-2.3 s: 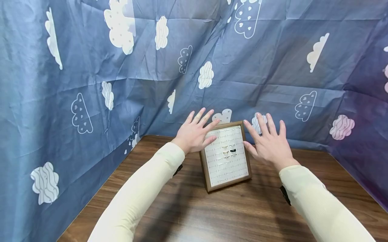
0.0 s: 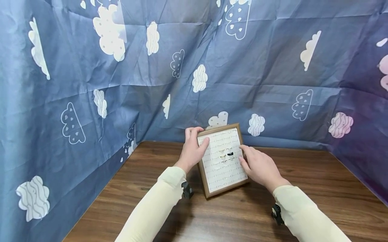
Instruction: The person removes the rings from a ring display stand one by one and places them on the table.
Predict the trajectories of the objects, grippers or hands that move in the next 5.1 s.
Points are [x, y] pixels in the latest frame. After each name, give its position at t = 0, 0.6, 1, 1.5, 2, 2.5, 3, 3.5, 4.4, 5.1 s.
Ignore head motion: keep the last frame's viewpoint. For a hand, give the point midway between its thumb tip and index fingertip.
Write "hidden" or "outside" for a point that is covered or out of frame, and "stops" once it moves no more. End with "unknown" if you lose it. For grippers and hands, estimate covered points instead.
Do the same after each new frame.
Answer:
black ring: [230, 154] [231, 155] [231, 155] [231, 155] [231, 156] [230, 156] [232, 155] [240, 153] [264, 173] [266, 180]
right hand: [246, 152] [238, 156] [237, 156] [237, 156] [238, 156] [237, 157] [238, 154] [246, 154] [269, 175] [272, 182]

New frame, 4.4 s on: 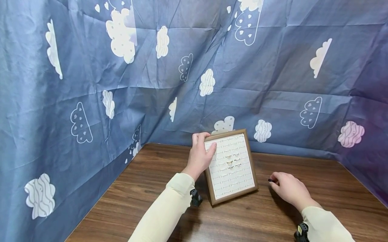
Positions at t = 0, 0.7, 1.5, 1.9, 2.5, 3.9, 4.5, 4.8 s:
black ring: [271, 180] [273, 188] stops
right hand: [277, 182] [279, 190] [277, 185] [271, 176] [259, 169] [244, 167] stops

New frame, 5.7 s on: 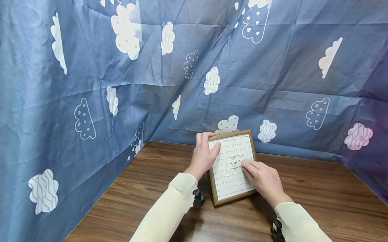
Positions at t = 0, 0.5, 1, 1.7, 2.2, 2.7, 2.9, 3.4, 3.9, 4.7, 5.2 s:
thin silver ring: [242, 165] [243, 165] [246, 165] [257, 168] [270, 172] [278, 178] [281, 181] [285, 191] stops
right hand: [248, 167] [250, 167] [253, 168] [264, 171] [277, 174] [285, 180] [288, 183] [292, 192] [293, 195] [292, 189] [280, 178]

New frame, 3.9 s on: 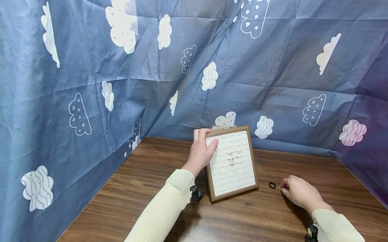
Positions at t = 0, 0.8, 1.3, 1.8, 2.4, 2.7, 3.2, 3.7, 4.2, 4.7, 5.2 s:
right hand: [288, 190] [288, 184] [277, 174] [266, 172] [254, 170] [248, 167] [240, 166] stops

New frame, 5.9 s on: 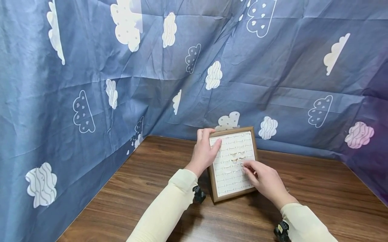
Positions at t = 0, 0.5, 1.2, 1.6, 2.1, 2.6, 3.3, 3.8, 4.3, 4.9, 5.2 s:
thin gold ring: [243, 166] [252, 171] [268, 181] [275, 190] [278, 196] stops
right hand: [249, 169] [259, 174] [275, 184] [282, 192] [285, 198] [285, 200] [283, 195] [264, 174] [244, 164] stops

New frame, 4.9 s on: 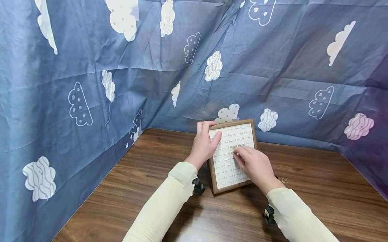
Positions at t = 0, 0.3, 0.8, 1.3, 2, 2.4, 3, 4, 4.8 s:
gold ring with ornament: [233, 153] [234, 153] [235, 153] [235, 153] [244, 158] [259, 162] [274, 166] [287, 189] [287, 191]
right hand: [241, 154] [243, 155] [243, 155] [241, 155] [252, 161] [267, 165] [280, 169] [294, 191] [293, 191]

